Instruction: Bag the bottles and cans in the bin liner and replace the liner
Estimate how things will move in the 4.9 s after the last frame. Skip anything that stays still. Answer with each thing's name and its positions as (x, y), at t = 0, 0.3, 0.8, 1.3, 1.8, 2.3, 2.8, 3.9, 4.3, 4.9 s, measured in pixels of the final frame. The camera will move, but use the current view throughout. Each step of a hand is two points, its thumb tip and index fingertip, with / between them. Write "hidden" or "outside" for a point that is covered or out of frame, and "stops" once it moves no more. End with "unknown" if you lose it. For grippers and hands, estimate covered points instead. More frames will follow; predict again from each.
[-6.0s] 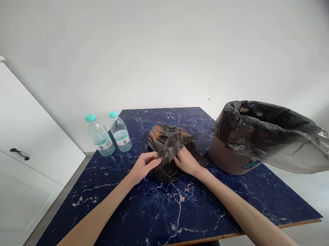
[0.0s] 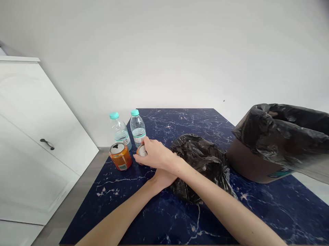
loose black plastic bag: (200, 164) (200, 164) (201, 165) (197, 163) (196, 172) (207, 181) (200, 173) (198, 189) (200, 195) (198, 194)
orange soda can: (142, 154) (136, 150) (135, 148) (135, 144) stops
left hand: (180, 163)/(180, 159) (181, 162)/(181, 161) (180, 160)/(180, 156) (175, 154)/(174, 161) unknown
right hand: (135, 157)/(142, 147) (128, 153)/(135, 144) (126, 148)/(135, 140) (174, 153)/(170, 139) (235, 184)/(227, 181) (270, 220)/(256, 194) (227, 211)/(220, 197) (253, 244)/outside (240, 223)/(224, 209) (236, 195)/(232, 181)

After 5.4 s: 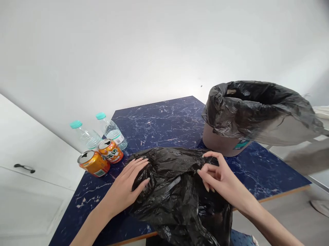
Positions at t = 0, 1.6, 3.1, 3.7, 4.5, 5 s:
loose black plastic bag: (175, 191) (190, 193) (166, 197) (163, 198) (171, 176) (165, 178)
left hand: (146, 180)/(149, 162) (138, 168)/(136, 160) (140, 196)/(142, 170) (125, 234)/(129, 200) (132, 185)/(119, 165) (153, 185)/(157, 165)
right hand: (198, 167)/(202, 158) (249, 206)/(247, 197) (178, 190)/(174, 168) (225, 231)/(201, 233) (189, 217)/(174, 198) (165, 174)/(163, 156)

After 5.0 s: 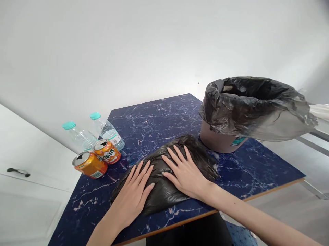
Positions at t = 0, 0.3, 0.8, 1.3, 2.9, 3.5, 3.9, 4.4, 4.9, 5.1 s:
loose black plastic bag: (163, 178) (161, 177) (161, 178) (155, 179) (132, 208) (123, 191) (123, 193) (150, 160) (175, 131) (175, 131)
left hand: (152, 184)/(156, 165) (144, 188)/(148, 168) (120, 199)/(126, 178) (108, 195)/(112, 181) (108, 217)/(116, 215) (109, 194)/(94, 190) (90, 201)/(80, 202) (92, 201)/(83, 201) (93, 202)/(85, 202) (93, 203)/(85, 202)
right hand: (163, 173)/(161, 155) (173, 166)/(172, 151) (178, 164)/(175, 150) (187, 189)/(180, 171) (167, 190)/(166, 203) (113, 195)/(118, 172) (104, 223)/(114, 186) (137, 173)/(140, 155) (166, 137)/(165, 129) (164, 136)/(166, 128)

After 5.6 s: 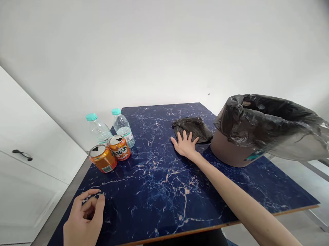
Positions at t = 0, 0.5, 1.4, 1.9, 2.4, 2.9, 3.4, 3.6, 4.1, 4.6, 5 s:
loose black plastic bag: (192, 131) (205, 127) (238, 112) stops
brown bin with black liner: (246, 131) (246, 131) (246, 131) (243, 132) (178, 134) (177, 129) (180, 131) (179, 132) (179, 135) stops
clear bottle with teal cap: (123, 128) (123, 128) (123, 128) (123, 128) (123, 128) (123, 128) (123, 128) (123, 128) (128, 103) (210, 63) (176, 112)
left hand: (107, 194)/(98, 192) (107, 196)/(102, 196) (110, 196)/(105, 196) (110, 197)/(107, 196) (110, 195)/(107, 196) (109, 193)/(104, 194) (117, 112)/(112, 109) (123, 110)/(114, 105) (125, 92)/(116, 82) (203, 44)/(193, 5) (179, 108)/(175, 98)
right hand: (173, 138)/(179, 132) (188, 129)/(198, 126) (212, 133)/(211, 104) (247, 119)/(246, 126) (193, 133)/(189, 134) (198, 128)/(192, 129) (220, 121)/(202, 119) (219, 122)/(201, 118) (222, 102)/(207, 100) (205, 106)/(190, 102) (207, 113)/(188, 108)

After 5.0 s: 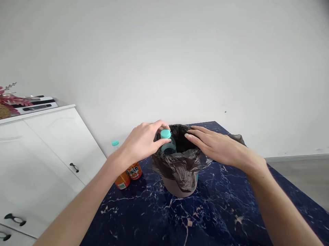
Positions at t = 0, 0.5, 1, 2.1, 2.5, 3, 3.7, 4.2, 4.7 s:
clear bottle with teal cap: (168, 143) (160, 152) hidden hidden hidden hidden hidden hidden hidden
clear bottle with teal cap: (117, 147) (117, 147) (121, 153) (176, 143) hidden hidden hidden hidden hidden
orange soda can: (122, 180) (122, 180) (122, 180) (122, 180) (122, 180) (122, 180) (122, 180) (123, 175) (152, 128)
orange soda can: (134, 171) (134, 171) (134, 171) (134, 171) (134, 171) (134, 162) (176, 147) stops
left hand: (170, 140)/(169, 132) (166, 140)/(165, 144) (122, 143)/(117, 139) (180, 141)/(180, 133) (143, 126)/(146, 121) (139, 159)/(136, 152) (154, 139)/(146, 122) (129, 169)/(127, 164) (155, 127)/(145, 113)
right hand: (199, 142)/(184, 136) (203, 144)/(183, 137) (205, 145)/(181, 136) (200, 145)/(182, 136) (194, 144)/(182, 126) (196, 145)/(180, 133) (199, 145)/(182, 137) (200, 144)/(183, 138) (190, 138)/(185, 128)

